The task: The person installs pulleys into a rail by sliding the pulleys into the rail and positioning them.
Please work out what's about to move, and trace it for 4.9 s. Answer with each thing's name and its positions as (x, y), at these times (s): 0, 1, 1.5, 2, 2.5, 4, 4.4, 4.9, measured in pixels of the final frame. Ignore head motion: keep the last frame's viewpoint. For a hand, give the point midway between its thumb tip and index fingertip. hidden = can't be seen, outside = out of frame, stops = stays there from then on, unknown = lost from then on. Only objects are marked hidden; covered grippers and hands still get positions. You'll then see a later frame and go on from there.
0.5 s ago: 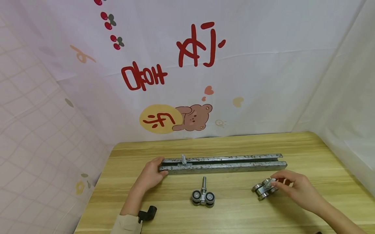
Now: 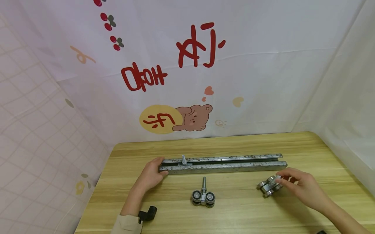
four-wheel metal pulley with bolt: (270, 185) (280, 180) (285, 178) (290, 175) (295, 172) (295, 162) (293, 160) (291, 160)
right hand: (278, 180) (290, 173) (296, 170) (301, 167) (306, 164) (305, 152) (302, 152) (299, 152)

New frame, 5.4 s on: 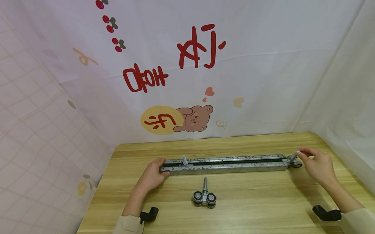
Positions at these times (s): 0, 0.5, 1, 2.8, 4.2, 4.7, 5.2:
four-wheel metal pulley with bolt: (291, 161) (287, 160) (284, 161) (268, 161) (258, 161) (254, 161) (250, 161)
right hand: (300, 152) (296, 152) (292, 153) (273, 154) (263, 155) (259, 156) (255, 156)

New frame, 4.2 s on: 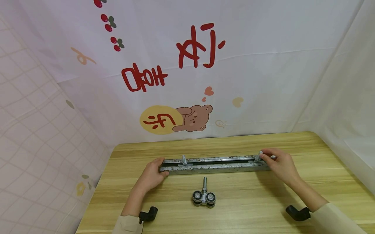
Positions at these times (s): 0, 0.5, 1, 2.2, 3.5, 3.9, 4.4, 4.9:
four-wheel metal pulley with bolt: (257, 161) (253, 161) (249, 161) (240, 161) (234, 161) (233, 161) (229, 161) (227, 161)
right hand: (262, 155) (259, 155) (254, 155) (244, 156) (238, 156) (236, 156) (232, 156) (231, 157)

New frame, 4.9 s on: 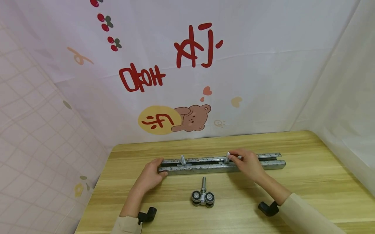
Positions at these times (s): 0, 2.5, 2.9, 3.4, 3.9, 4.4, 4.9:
right hand: (229, 156) (215, 172) (206, 177) (201, 181) (203, 185) (201, 183) (200, 180)

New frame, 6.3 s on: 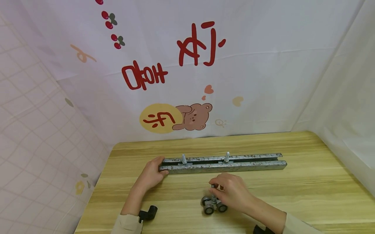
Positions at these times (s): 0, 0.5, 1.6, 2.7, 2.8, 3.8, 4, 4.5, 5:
four-wheel metal pulley with bolt: (214, 203) (219, 199) (232, 196) (245, 192) (247, 191) (262, 187) (264, 185) (270, 183) (275, 180)
right hand: (210, 189) (217, 189) (235, 193) (251, 187) (252, 187) (267, 181) (271, 179) (278, 177) (283, 174)

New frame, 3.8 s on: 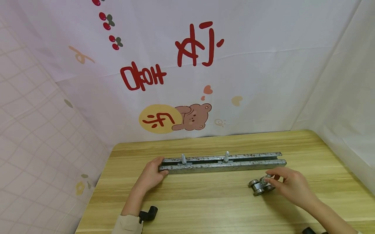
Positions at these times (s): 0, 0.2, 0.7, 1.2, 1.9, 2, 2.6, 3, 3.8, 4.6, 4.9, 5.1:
four-wheel metal pulley with bolt: (261, 186) (264, 184) (270, 182) (275, 180) (282, 178) (283, 177) (289, 175) (293, 173) (301, 169) (298, 162) (297, 160) (295, 160)
right hand: (267, 180) (271, 178) (277, 176) (282, 173) (290, 170) (292, 170) (297, 167) (303, 165) (312, 160) (307, 153) stops

